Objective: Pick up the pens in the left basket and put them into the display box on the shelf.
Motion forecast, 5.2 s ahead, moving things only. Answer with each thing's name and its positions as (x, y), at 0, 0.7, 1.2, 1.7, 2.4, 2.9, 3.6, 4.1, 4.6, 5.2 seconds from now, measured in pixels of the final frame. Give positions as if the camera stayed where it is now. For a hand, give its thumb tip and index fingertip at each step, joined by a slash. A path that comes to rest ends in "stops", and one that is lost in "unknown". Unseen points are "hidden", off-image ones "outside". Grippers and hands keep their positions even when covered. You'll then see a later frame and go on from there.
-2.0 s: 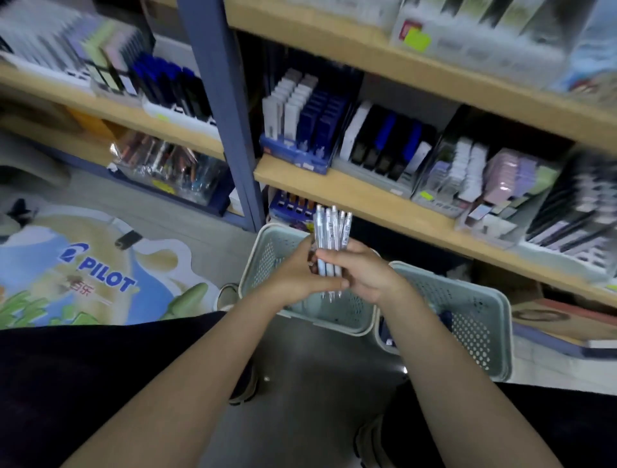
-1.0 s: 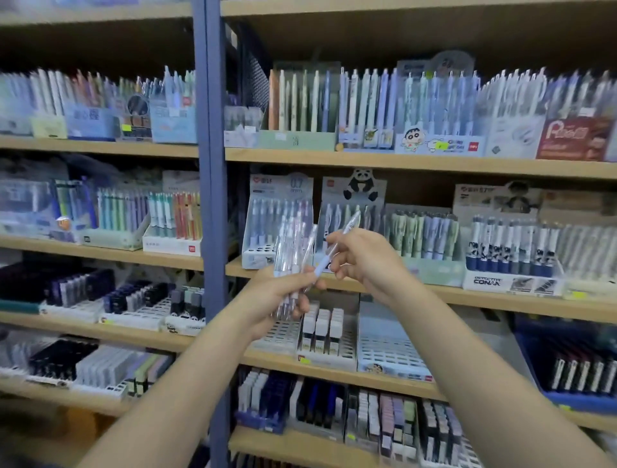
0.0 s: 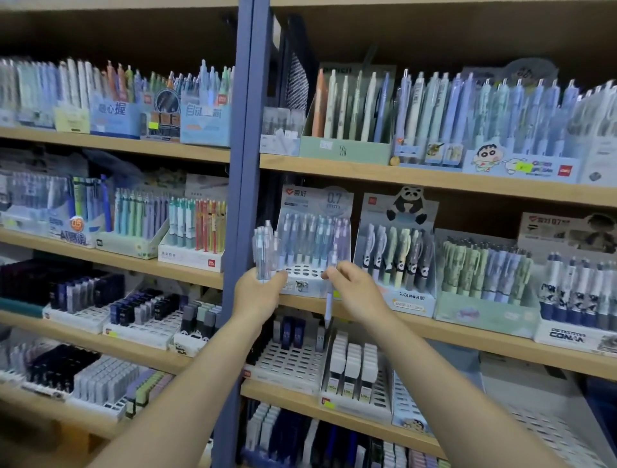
bunch of pastel pens: (266, 256) (252, 260) (249, 261) (250, 263) (249, 263) (252, 262) (277, 283) (270, 269) (270, 274) (260, 276)
light blue pen: (330, 290) (334, 281) (313, 256) (303, 252) (291, 256) hidden hidden hidden hidden hidden
pale lilac pen: hidden hidden hidden hidden hidden hidden (324, 263) (324, 240) (312, 245) (307, 251)
left hand: (283, 268)/(281, 274) (279, 270)/(267, 275) (273, 272)/(267, 277) (276, 280)/(270, 280) (277, 280)/(270, 283) (279, 279)/(268, 281) (298, 291)/(297, 296) (288, 275)/(288, 277) (286, 280)/(287, 288) (282, 275)/(290, 276)
right hand: (330, 265)/(322, 277) (336, 251)/(326, 264) (310, 233)/(303, 244) (302, 235)/(298, 242) (292, 243)/(298, 253) (290, 245)/(295, 249) (331, 250)/(326, 261) (334, 231)/(327, 240) (321, 233)/(315, 243) (308, 236)/(309, 254)

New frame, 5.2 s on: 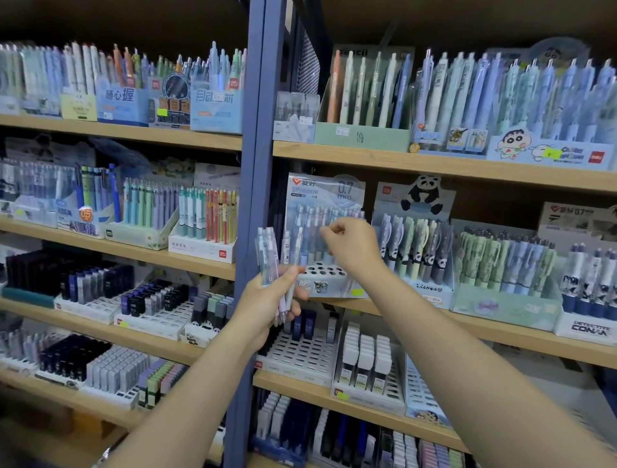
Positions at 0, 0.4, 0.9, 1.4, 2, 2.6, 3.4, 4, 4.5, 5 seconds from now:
bunch of pastel pens: (275, 267) (288, 268) (283, 264) (284, 261) (284, 261) (293, 266) (276, 273) (274, 269) (320, 265) (313, 261)
pale blue pen: hidden hidden hidden hidden hidden (322, 243) (325, 237) (337, 242) hidden hidden
purple pen: hidden hidden hidden hidden hidden hidden hidden hidden (366, 247) (390, 232)
left hand: (297, 265)/(305, 267) (308, 268)/(313, 279) (304, 266)/(306, 272) (302, 265)/(305, 272) (304, 261)/(310, 264) (311, 271)/(315, 281) (297, 281)/(301, 288) (295, 273)/(307, 277) (349, 270)/(347, 280) (339, 275)/(340, 274)
right hand: (323, 226)/(324, 244) (346, 222)/(342, 237) (347, 224)/(340, 240) (328, 230)/(327, 243) (335, 220)/(330, 208) (324, 240)/(321, 247) (328, 228)/(323, 238) (336, 217)/(330, 223) (373, 229)/(369, 249) (406, 214)/(396, 221)

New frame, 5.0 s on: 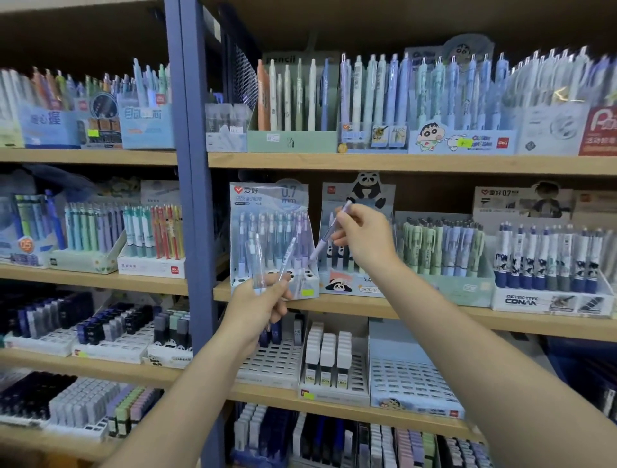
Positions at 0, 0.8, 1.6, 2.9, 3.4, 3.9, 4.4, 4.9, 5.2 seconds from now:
bunch of pastel pens: (258, 267) (251, 268) (243, 275) (220, 269) (246, 269) (216, 274) (220, 271) hidden hidden
purple pen: (330, 231) (306, 247) hidden hidden hidden hidden hidden hidden hidden
pale lilac pen: hidden hidden hidden (235, 262) (290, 246) (281, 235) (275, 249) hidden hidden
light blue pen: hidden hidden hidden hidden hidden hidden hidden (243, 251) (291, 253)
left hand: (284, 278)/(287, 277) (279, 275)/(285, 271) (266, 281)/(271, 286) (244, 277)/(255, 275) (273, 279)/(276, 286) (238, 280)/(227, 298) (239, 279)/(225, 298) (240, 268)/(252, 279) (274, 280)/(277, 272)
right hand: (343, 212)/(334, 220) (309, 230)/(314, 239) (308, 227)/(302, 236) (239, 250)/(242, 263) (293, 238)/(290, 248) (290, 219)/(284, 229) (273, 233)/(277, 247) (258, 247)/(257, 256) (292, 241)/(293, 258)

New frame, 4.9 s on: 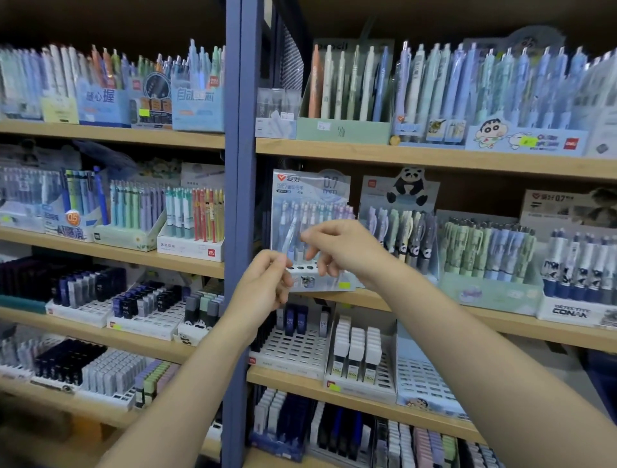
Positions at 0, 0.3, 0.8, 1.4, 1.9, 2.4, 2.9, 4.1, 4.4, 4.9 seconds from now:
light blue pen: (288, 238) (336, 244) (350, 230) (325, 235) hidden hidden hidden hidden hidden hidden
left hand: (284, 255)/(295, 267) (318, 269)/(319, 262) (298, 263)/(274, 255) (294, 265)/(270, 257) (290, 274)/(268, 260) (278, 266)/(269, 264) (274, 360)/(269, 365) outside outside outside
right hand: (305, 235)/(302, 244) (338, 232)/(338, 249) (365, 216)/(358, 217) (332, 216)/(330, 227) (329, 230)/(338, 228) (329, 268)/(347, 260) (332, 359)/(331, 356) outside outside outside

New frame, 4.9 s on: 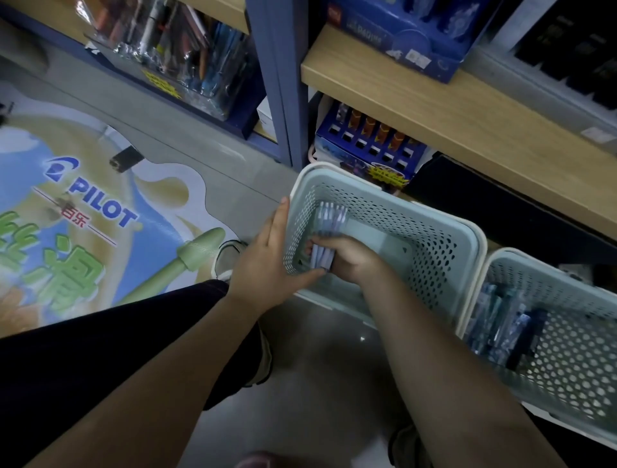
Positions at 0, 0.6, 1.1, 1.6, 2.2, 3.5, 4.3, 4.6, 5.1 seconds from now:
left hand: (324, 270)/(282, 196) (610, 424)/(550, 286) unknown
right hand: (311, 241)/(305, 240) (537, 295)/(527, 306) unknown

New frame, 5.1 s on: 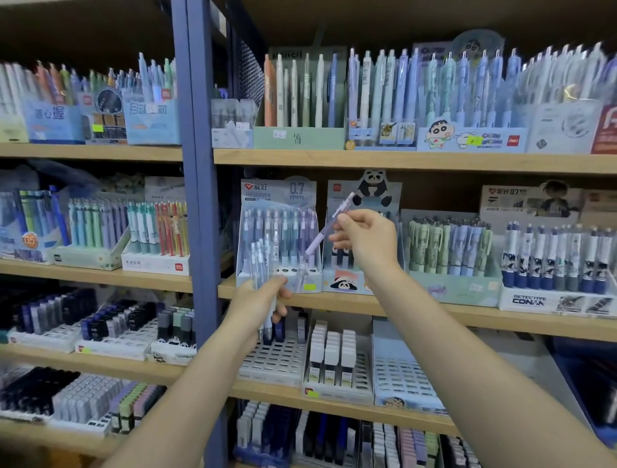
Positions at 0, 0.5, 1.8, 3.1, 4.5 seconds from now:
bunch of pastel pens: (263, 280) (260, 286) (257, 286) (212, 291) (257, 290)
purple pen: (330, 224) (317, 235) hidden hidden hidden
purple pen: hidden hidden hidden (240, 259) (317, 241)
left hand: (285, 272)/(288, 290) (283, 281)/(285, 282) (295, 284)/(292, 278) (239, 283)/(241, 286) (281, 283)/(289, 285)
right hand: (342, 219)/(338, 221) (331, 222)/(328, 224) (316, 244)/(312, 254) (254, 233)/(265, 257) (323, 225)/(322, 239)

